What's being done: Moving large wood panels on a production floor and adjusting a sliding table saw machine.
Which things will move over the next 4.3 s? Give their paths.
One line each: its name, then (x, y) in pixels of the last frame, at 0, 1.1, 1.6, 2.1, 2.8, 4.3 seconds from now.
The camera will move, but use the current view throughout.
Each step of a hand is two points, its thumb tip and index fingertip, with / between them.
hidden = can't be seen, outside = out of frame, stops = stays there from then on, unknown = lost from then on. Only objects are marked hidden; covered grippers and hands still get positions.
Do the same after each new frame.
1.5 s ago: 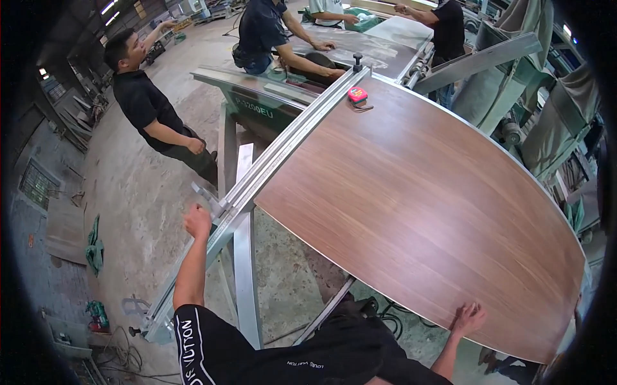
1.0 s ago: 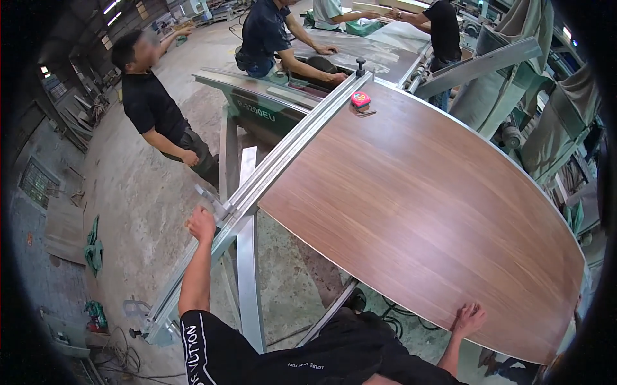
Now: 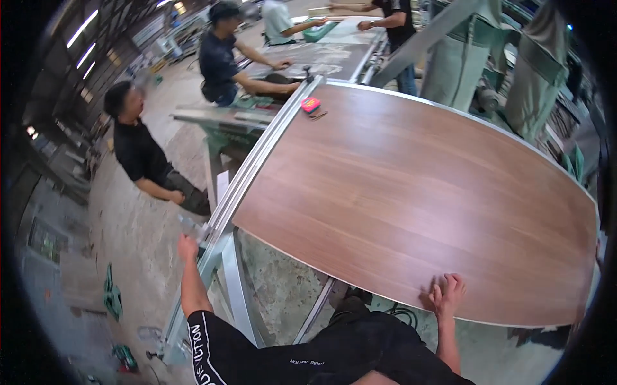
left hand: (189, 237)/(187, 235) (264, 210)/(267, 199) (494, 350)/(506, 340) outside outside outside
right hand: (440, 288)/(452, 276) (382, 377)/(386, 369) outside outside (374, 380)/(367, 380) (173, 362)/(169, 356)

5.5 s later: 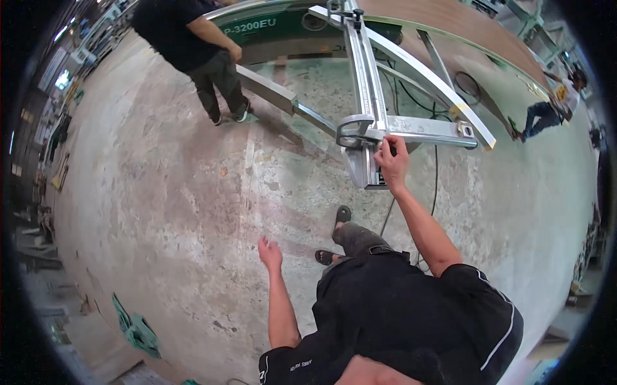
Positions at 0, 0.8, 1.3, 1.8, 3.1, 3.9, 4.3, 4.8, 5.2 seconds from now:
metal flip stop: (356, 132) (362, 136) (359, 140) (354, 140) (355, 140) (354, 146) stops
black locking knob: (390, 148) (385, 155) (387, 156) (386, 153) (387, 158) stops
left hand: (273, 244)/(264, 237) (357, 138)/(353, 127) (352, 141)/(350, 135) (352, 141)/(348, 136) (352, 143)/(350, 135) (344, 138)/(347, 136) stops
right hand: (380, 144)/(384, 139) (367, 160)/(373, 159) (371, 161)/(375, 162) (373, 158)/(378, 165) (374, 158)/(376, 164) (376, 160)/(376, 163) (379, 155)/(377, 160) (377, 160)/(378, 162) (377, 161)/(378, 163)

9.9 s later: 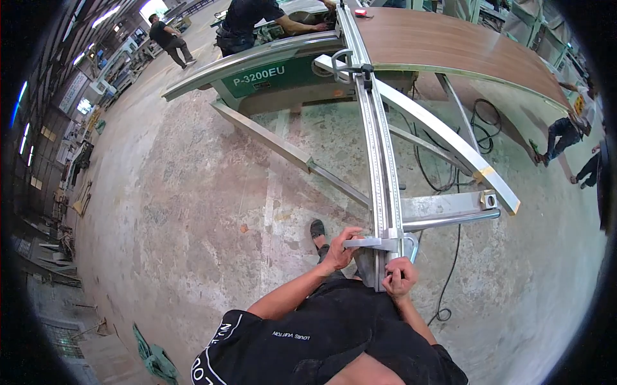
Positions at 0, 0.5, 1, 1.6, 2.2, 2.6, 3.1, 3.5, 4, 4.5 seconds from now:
black locking knob: (402, 274) (401, 275) (386, 275) (388, 275) (397, 277) stops
left hand: (360, 240)/(360, 230) (359, 241)/(359, 230) (351, 244)/(347, 231) (351, 242)/(348, 230) (356, 242)/(354, 232) stops
right hand: (391, 268)/(392, 268) (390, 268)/(391, 268) (372, 273)/(379, 270) (379, 268)/(382, 269) (383, 270)/(386, 270) (387, 270)/(389, 268) stops

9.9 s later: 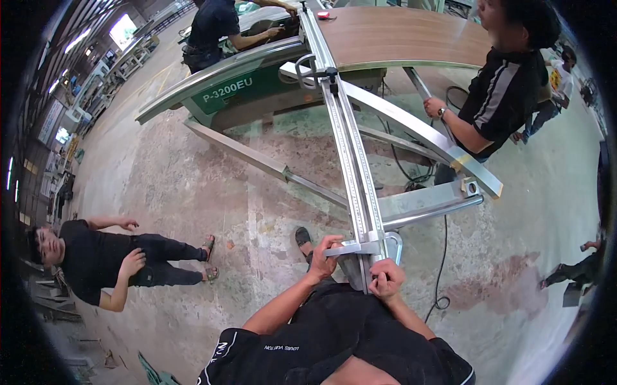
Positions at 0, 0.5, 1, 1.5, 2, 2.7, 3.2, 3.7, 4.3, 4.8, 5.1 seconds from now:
metal flip stop: (351, 249) (350, 249) (349, 249) (349, 249) (349, 247) (344, 242) (349, 240) (354, 246) (362, 249) stops
black locking knob: (388, 276) (386, 277) (385, 277) (385, 277) (385, 276) (379, 274) (377, 265) (386, 274) stops
left hand: (339, 246)/(340, 237) (336, 244)/(338, 237) (335, 245)/(336, 237) (337, 244)/(337, 236) (335, 244)/(336, 236) (335, 245)/(331, 233) (340, 242)/(340, 237) (343, 251)/(344, 236) (356, 255)/(358, 241) stops
right hand: (374, 273)/(376, 271) (372, 274)/(374, 271) (373, 273)/(373, 272) (373, 274)/(374, 271) (373, 272)/(373, 269) (367, 276)/(371, 267) (359, 266)/(370, 259) (379, 289)/(379, 269) (383, 283)/(397, 272) (383, 283)/(394, 270) (381, 280)/(390, 271)

